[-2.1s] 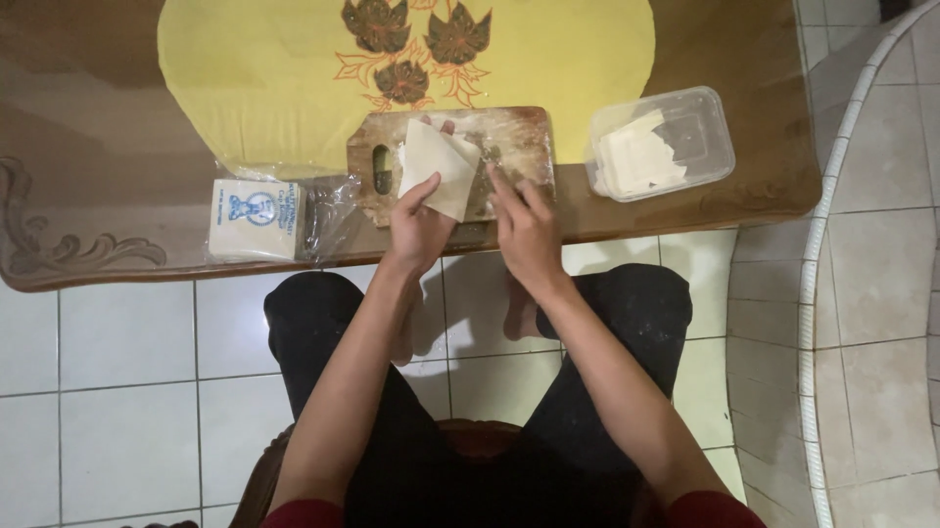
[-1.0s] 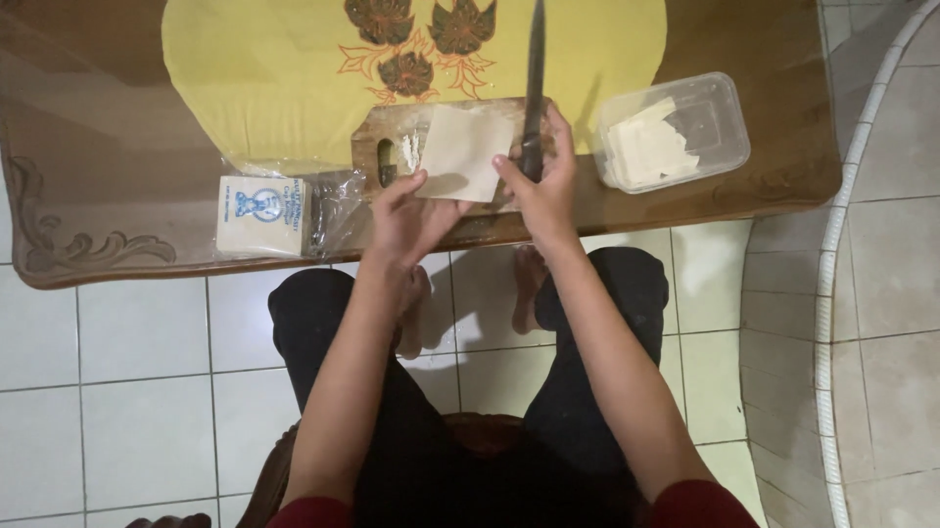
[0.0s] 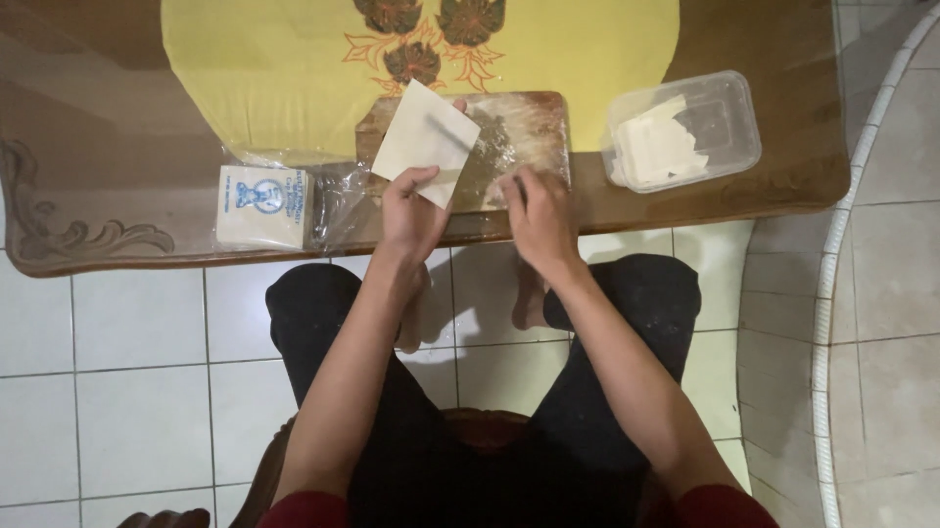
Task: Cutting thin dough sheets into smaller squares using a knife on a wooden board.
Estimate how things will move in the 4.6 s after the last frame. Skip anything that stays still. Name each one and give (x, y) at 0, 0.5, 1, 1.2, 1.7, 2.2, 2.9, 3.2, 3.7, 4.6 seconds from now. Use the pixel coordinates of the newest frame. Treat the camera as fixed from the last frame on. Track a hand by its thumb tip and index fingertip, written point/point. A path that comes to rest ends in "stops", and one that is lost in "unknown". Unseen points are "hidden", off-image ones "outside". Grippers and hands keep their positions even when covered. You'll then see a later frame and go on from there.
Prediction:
square dough sheet: (426, 142) (433, 150) (435, 148) (433, 150) (431, 144) (432, 154) (437, 154) (437, 154) (437, 155) (472, 153)
black-handled kitchen knife: (483, 158) (454, 186) (479, 158) (449, 187) (473, 159) (452, 184) (455, 172) (459, 166) (490, 144) (550, 122)
left hand: (440, 155)/(449, 121) (448, 161)/(464, 127) (450, 161)/(458, 128) (447, 150)/(462, 116) (445, 157)/(452, 124) (445, 156)/(463, 126) (452, 177)/(463, 147) (452, 176)/(462, 145) (450, 186)/(465, 158) (455, 162)/(463, 139)
right hand: (501, 180)/(505, 186) (469, 195)/(484, 205) (493, 176)/(499, 197) (459, 196)/(473, 204) (477, 167)/(490, 177) (457, 188)/(477, 194) (469, 177)/(481, 201) (468, 174)/(473, 179) (493, 155)/(498, 173) (494, 155)/(508, 181)

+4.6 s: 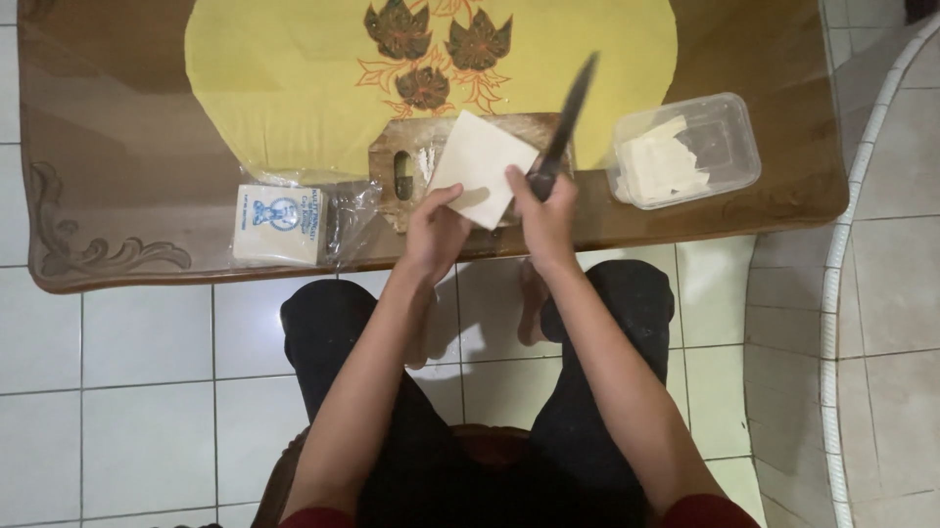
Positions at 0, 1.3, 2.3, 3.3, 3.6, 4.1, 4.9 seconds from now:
square dough sheet: (483, 169) (437, 161) (448, 161) (464, 173) (466, 173) (471, 171) (495, 190)
black-handled kitchen knife: (560, 139) (452, 191) (483, 166) (531, 149) (551, 146) (565, 149) (577, 140)
left hand: (468, 178)/(474, 155) (433, 139)/(464, 126) (438, 142)/(469, 128) (463, 167)/(472, 155) (484, 183)/(479, 160) (455, 180)/(475, 158) (493, 191)/(489, 185)
right hand: (505, 171)/(518, 196) (466, 204)/(469, 218) (498, 181)/(498, 209) (498, 181)/(505, 188) (510, 179)/(519, 181) (512, 186)/(519, 184) (539, 168)/(535, 171)

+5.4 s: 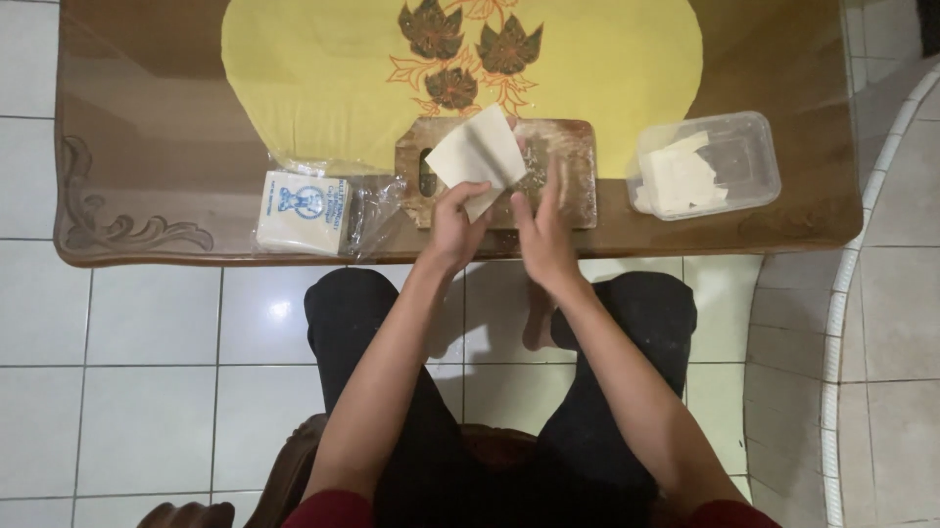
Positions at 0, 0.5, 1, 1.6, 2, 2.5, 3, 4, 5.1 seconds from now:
square dough sheet: (476, 158) (476, 163) (477, 166) (478, 171) (494, 170) (507, 170) (486, 171) (478, 182) (477, 181)
black-handled kitchen knife: (499, 176) (493, 177) (521, 173) (536, 173) (569, 146) (503, 217) (544, 166) (523, 178) (524, 174)
left hand: (499, 179)/(496, 166) (502, 198)/(497, 178) (511, 195)/(507, 169) (485, 185)/(481, 167) (494, 177)/(486, 159) (477, 166)/(498, 159) (479, 181)/(486, 162) (469, 193)/(475, 180) (476, 188)/(485, 172)
right hand: (519, 186)/(555, 153) (510, 188)/(545, 141) (535, 177)/(567, 138) (547, 173)/(563, 142) (522, 179)/(535, 180) (496, 209)/(498, 186) (555, 172)/(587, 127) (534, 182)/(558, 134) (522, 187)/(556, 142)

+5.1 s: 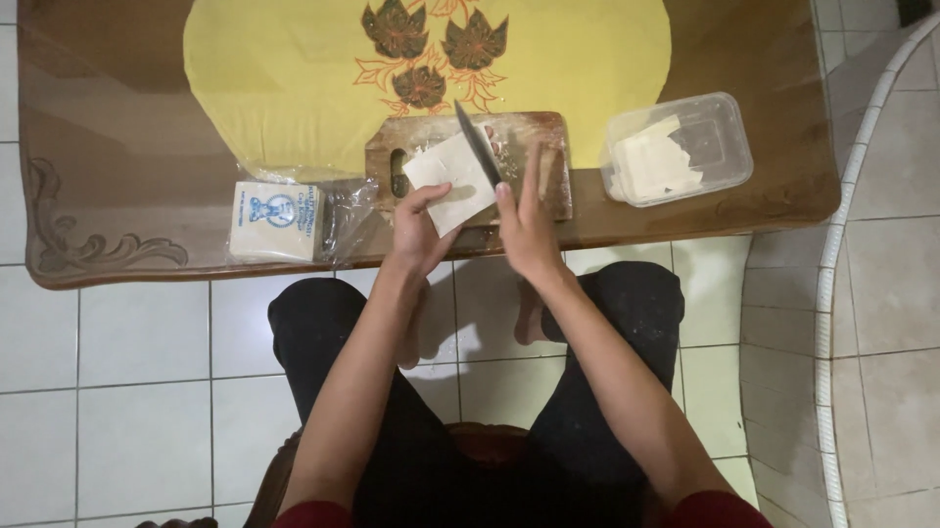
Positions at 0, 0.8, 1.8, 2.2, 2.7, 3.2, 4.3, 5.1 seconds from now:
square dough sheet: (449, 180) (450, 178) (451, 181) (449, 178) (469, 182) (497, 181) (448, 178) (447, 168)
black-handled kitchen knife: (491, 172) (475, 184) (489, 173) (500, 165) (543, 162) (575, 136) (498, 186) (469, 187)
left hand: (448, 188)/(457, 171) (432, 192)/(440, 177) (445, 188)/(451, 170) (438, 171)/(448, 146) (440, 157)/(458, 133) (417, 165)/(482, 158) (418, 143)/(459, 138) (421, 154)/(456, 148)
right hand: (489, 184)/(521, 137) (479, 196)/(510, 140) (495, 179)/(522, 124) (499, 168)/(521, 127) (500, 185)/(508, 197) (531, 168)/(543, 186) (493, 201)/(505, 177) (471, 194)/(487, 189)

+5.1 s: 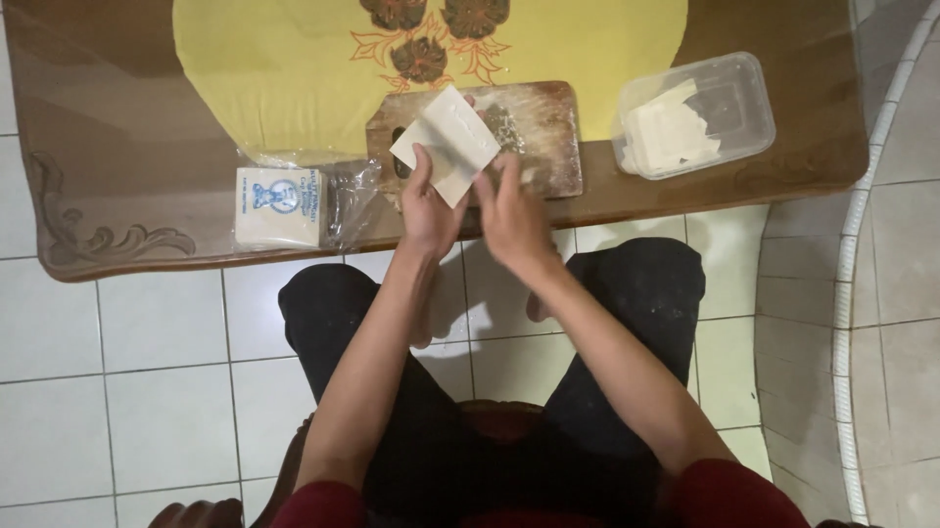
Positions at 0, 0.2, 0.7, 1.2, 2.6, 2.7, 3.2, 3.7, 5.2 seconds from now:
square dough sheet: (446, 145) (440, 148) (445, 149) (446, 147) (450, 156) (460, 161) (456, 163) (447, 157) (433, 151)
black-handled kitchen knife: (470, 164) (447, 180) (483, 155) (483, 149) (484, 148) (500, 140) (494, 152) (507, 146) (471, 168)
left hand: (419, 132)/(455, 124) (408, 133)/(450, 122) (417, 137)/(450, 129) (431, 136)/(463, 129) (436, 132)/(467, 133) (450, 117)/(482, 120) (444, 105)/(486, 106) (417, 126)/(443, 103) (388, 109)/(433, 95)
right hand: (473, 172)/(489, 166) (454, 192)/(473, 188) (492, 159)/(504, 164) (490, 159)/(501, 163) (501, 159)/(500, 168) (516, 148)/(518, 156) (504, 160)/(513, 164) (515, 153)/(524, 156) (487, 183)/(494, 186)

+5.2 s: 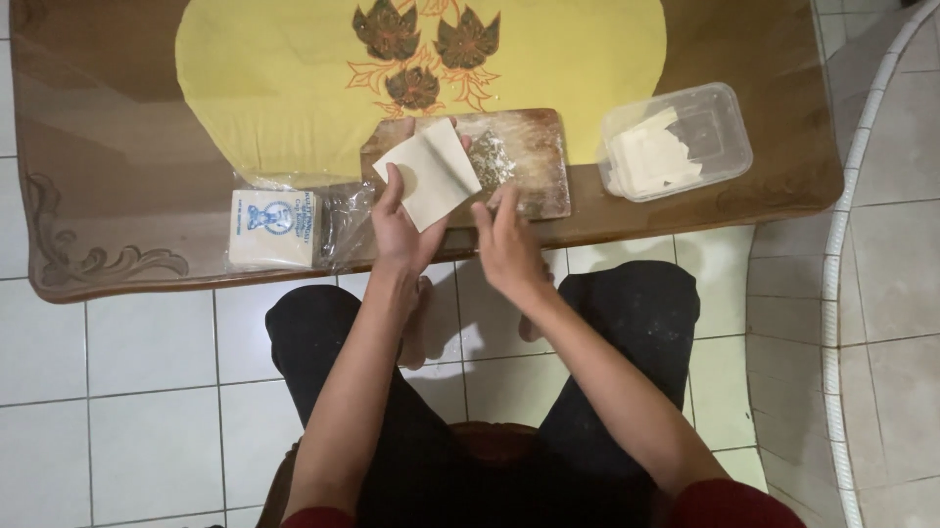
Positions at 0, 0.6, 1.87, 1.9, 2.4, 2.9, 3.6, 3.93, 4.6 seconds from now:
square dough sheet: (429, 173) (422, 171) (434, 174) (435, 174) (437, 186) (439, 172) (454, 173) (456, 181) (440, 180)
black-handled kitchen knife: (466, 189) (469, 186) (482, 170) (481, 169) (502, 172) (496, 187) (471, 195) (460, 197) (451, 195)
left hand: (386, 134)/(429, 120) (377, 141)/(420, 122) (400, 145)/(422, 136) (402, 146)/(423, 138) (357, 157)/(428, 126) (368, 144)/(441, 129) (455, 197)/(467, 174) (455, 195)/(469, 176) (443, 172)/(460, 140)
right hand: (481, 204)/(488, 207) (484, 204)/(490, 211) (500, 184)/(499, 180) (499, 184)/(498, 179) (474, 198)/(479, 206) (456, 211)/(466, 225) (473, 191)/(478, 209) (466, 200)/(486, 226) (462, 198)/(471, 214)

